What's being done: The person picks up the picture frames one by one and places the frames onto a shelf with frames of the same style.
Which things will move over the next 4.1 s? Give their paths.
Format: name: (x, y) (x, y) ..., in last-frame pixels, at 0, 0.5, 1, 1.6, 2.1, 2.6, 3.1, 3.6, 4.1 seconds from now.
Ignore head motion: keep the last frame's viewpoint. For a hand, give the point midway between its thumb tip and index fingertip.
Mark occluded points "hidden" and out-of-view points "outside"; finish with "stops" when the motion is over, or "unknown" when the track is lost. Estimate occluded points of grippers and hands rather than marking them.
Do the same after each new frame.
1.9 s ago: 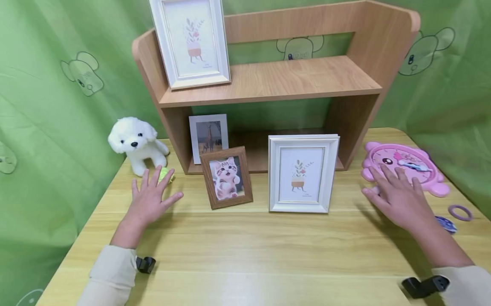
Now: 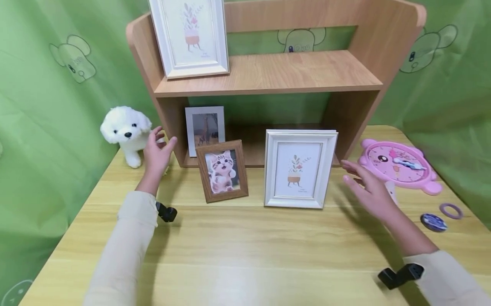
large white picture frame with plant print: (298, 168) (298, 168) (298, 168) (298, 168) (298, 168) (299, 168) (300, 169) (310, 161) (330, 136)
right hand: (354, 168) (346, 162) (341, 163) (340, 166) (338, 166) (338, 166) (340, 166) (353, 157) (379, 135)

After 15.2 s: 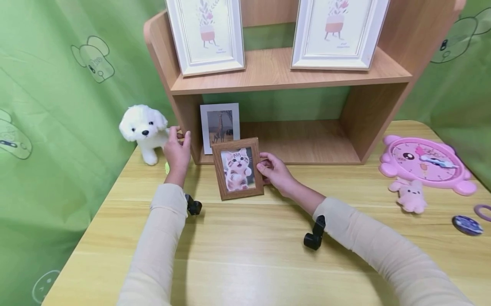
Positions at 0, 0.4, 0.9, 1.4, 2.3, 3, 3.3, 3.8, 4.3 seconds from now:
brown wooden picture frame with kitten photo: (238, 168) (239, 171) (242, 170) (269, 153) (309, 135) (311, 131) stops
right hand: (269, 160) (270, 162) (276, 161) (302, 147) (339, 131) (341, 128) (341, 126) stops

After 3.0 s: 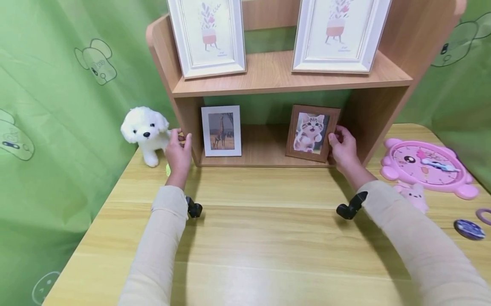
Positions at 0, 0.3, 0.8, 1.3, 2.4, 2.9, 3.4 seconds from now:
right hand: (342, 130) (342, 128) (341, 126) (340, 127) (344, 125) (347, 130) (360, 142)

